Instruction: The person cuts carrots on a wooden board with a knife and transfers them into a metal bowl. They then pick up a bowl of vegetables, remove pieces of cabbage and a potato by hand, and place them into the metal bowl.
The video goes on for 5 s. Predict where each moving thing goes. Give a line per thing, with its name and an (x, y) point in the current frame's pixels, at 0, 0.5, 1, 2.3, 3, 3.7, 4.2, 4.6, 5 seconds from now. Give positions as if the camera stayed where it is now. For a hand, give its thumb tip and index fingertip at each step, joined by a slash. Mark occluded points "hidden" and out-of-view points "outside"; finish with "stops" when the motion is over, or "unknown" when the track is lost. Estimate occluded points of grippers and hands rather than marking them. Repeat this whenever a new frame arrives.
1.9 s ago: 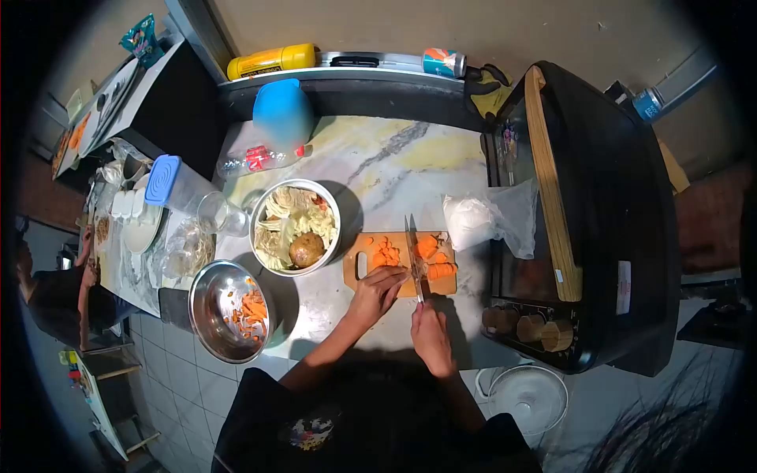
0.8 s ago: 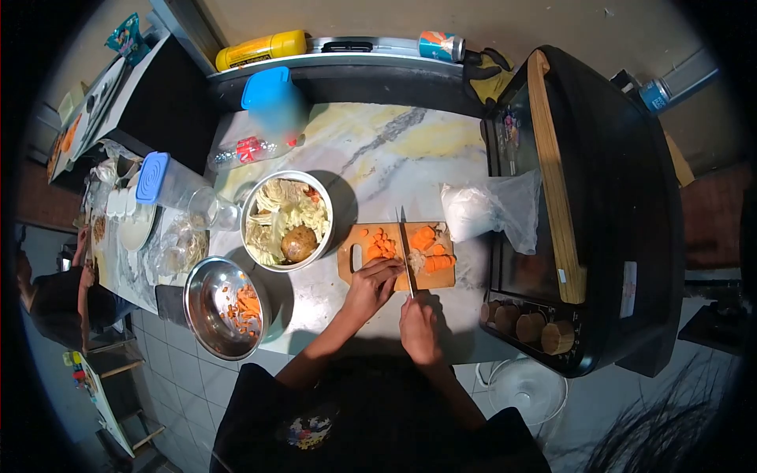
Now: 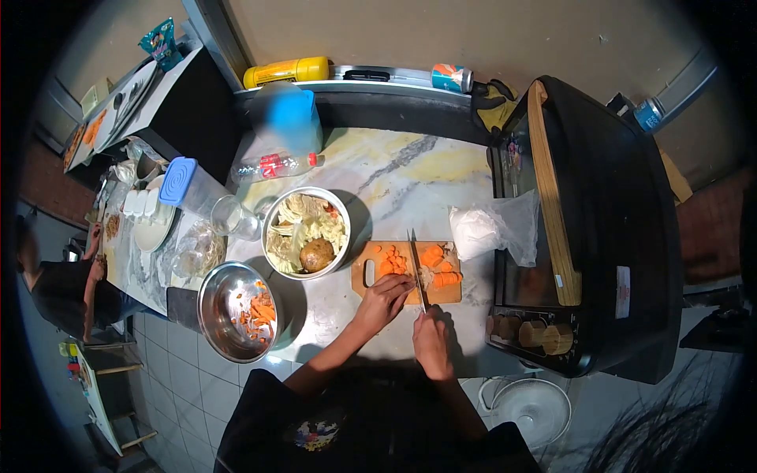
right hand: (420, 314)/(425, 318) (421, 315)/(425, 317) (424, 315)/(430, 315) (424, 321)/(426, 275) (419, 324)/(423, 280) stops

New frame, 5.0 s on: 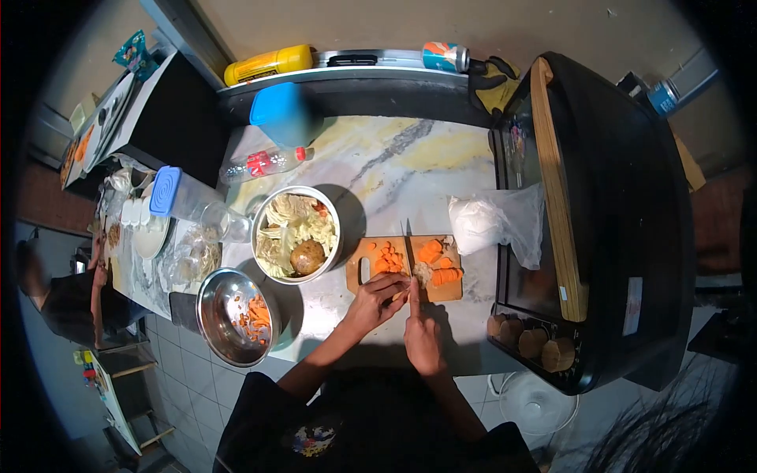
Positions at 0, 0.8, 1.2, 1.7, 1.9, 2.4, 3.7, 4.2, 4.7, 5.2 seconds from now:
kitchen knife: (410, 270) (417, 271) (416, 268) (414, 268) (414, 268) (411, 269) (417, 272) (416, 273) (424, 270) (436, 287)
right hand: (414, 323)/(422, 281) (421, 321)/(427, 280) (415, 321)/(423, 280) (412, 320)/(423, 278) (410, 320)/(424, 279) (411, 324)/(418, 281) (418, 321)/(424, 284) (414, 320)/(426, 283) (421, 318)/(432, 283) (434, 335)/(439, 298)

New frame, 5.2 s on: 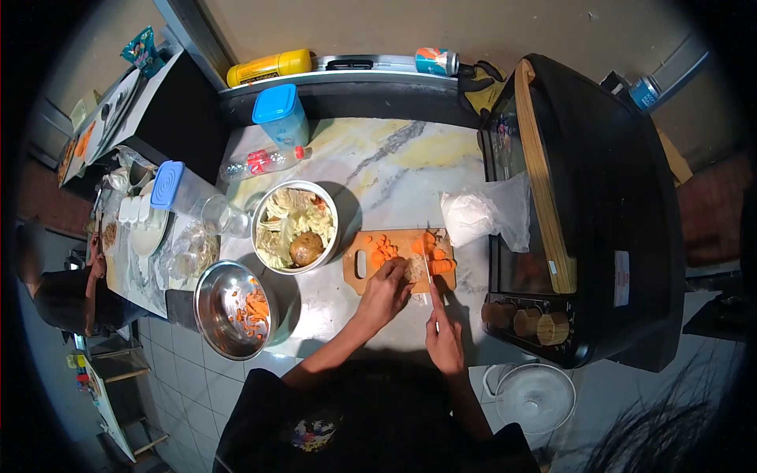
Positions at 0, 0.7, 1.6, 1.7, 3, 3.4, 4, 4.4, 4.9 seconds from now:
kitchen knife: (431, 277) (426, 282) (428, 287) (427, 286) (419, 277) (414, 277) (350, 240) (329, 232) (331, 221)
bunch of pale cabbage pieces: (415, 270) (416, 271) (413, 271) (412, 271) (410, 262) (405, 262) (326, 224) (302, 223) (303, 220)
left hand: (409, 287)/(409, 263) (413, 289)/(411, 262) (412, 287)/(407, 255) (413, 287)/(407, 253) (412, 272)/(402, 246) (401, 271)/(398, 249) (323, 233)/(313, 209) (293, 234)/(281, 209) (283, 235)/(277, 217)
right hand: (430, 324)/(434, 287) (431, 330)/(432, 295) (436, 333)/(435, 298) (437, 333)/(435, 298) (423, 316)/(424, 290) (417, 314)/(419, 288) (369, 288)/(360, 254) (351, 266)/(336, 233) (354, 258)/(339, 227)

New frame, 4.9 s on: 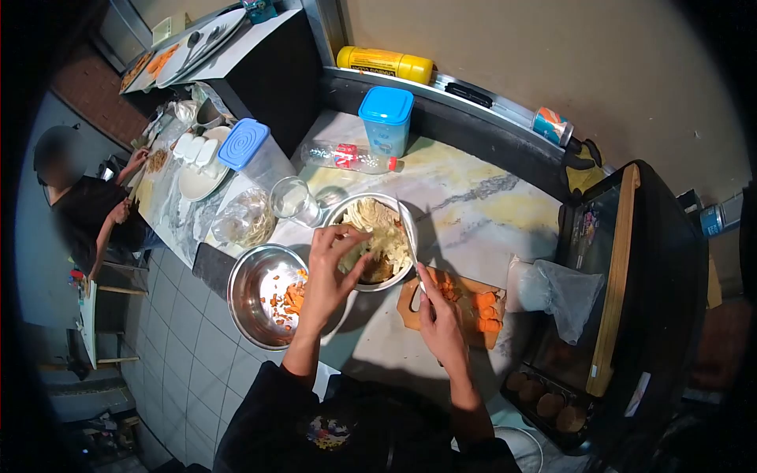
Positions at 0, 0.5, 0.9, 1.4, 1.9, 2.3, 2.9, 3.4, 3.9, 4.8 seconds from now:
kitchen knife: (415, 255) (425, 255) (444, 266) (447, 275) (443, 280) (444, 281) (436, 280) (443, 280) (464, 303) (465, 326)
left hand: (363, 253)/(363, 232) (397, 265)/(403, 244) (390, 252)/(391, 238) (383, 248)/(388, 235) (391, 260)/(394, 232) (382, 255)/(386, 240) (386, 258)/(390, 230) (386, 256)/(390, 233) (403, 263)/(413, 232) (424, 326)/(430, 300)
right hand: (424, 298)/(421, 265) (434, 298)/(434, 267) (450, 307)/(457, 277) (450, 323)/(456, 294) (446, 330)/(450, 300) (446, 330)/(451, 301) (443, 327)/(447, 298) (447, 328)/(452, 298) (461, 343)/(476, 315) (453, 361)/(465, 353)

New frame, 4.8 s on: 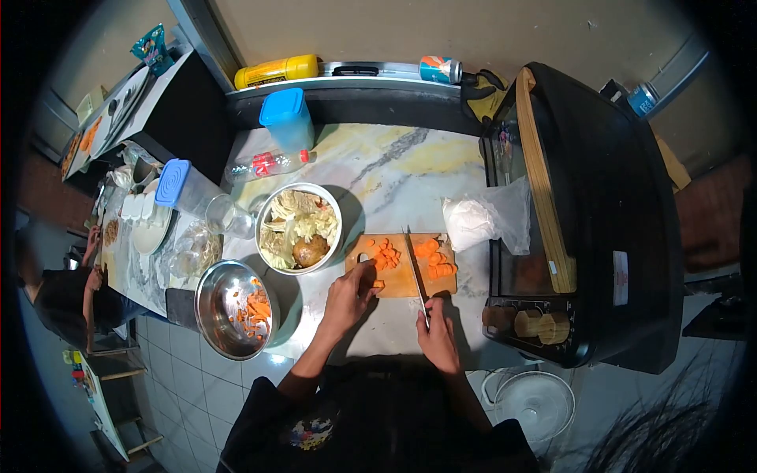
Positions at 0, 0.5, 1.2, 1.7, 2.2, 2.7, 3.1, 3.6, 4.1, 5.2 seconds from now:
thick carrot chunk: (378, 284) (378, 284) (385, 287) (393, 282) stops
small carrot slice: hidden hidden hidden hidden (377, 254) (377, 267) (374, 280) (373, 273) (377, 261) hidden
left hand: (377, 290)/(372, 263) (375, 288)/(375, 268) (384, 291)/(389, 282) (391, 290)/(395, 279) (375, 266)/(370, 252) (374, 271)/(368, 266) (370, 283)/(371, 274) (368, 275)/(368, 268) (371, 261)/(369, 255) (394, 289)/(390, 276)
right hand: (419, 316)/(428, 304) (421, 311)/(429, 308) (419, 314)/(424, 305) (418, 311)/(425, 289) (416, 308)/(422, 294) stops

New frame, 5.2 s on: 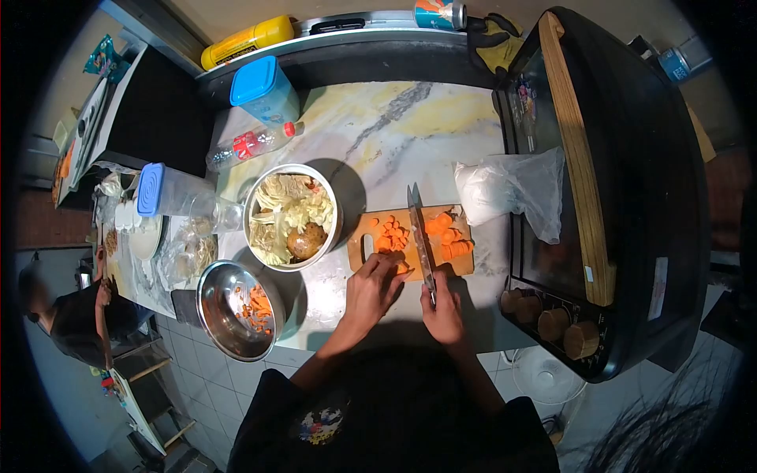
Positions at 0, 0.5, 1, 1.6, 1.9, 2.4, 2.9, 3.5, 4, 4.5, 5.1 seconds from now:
thick carrot chunk: (401, 268) (390, 268) (413, 264) stops
left hand: (403, 275)/(398, 260) (386, 276)/(387, 262) (410, 274)/(413, 261) (406, 275)/(417, 263) (406, 275)/(417, 263) (412, 287)/(417, 264) (414, 284)/(418, 262) stops

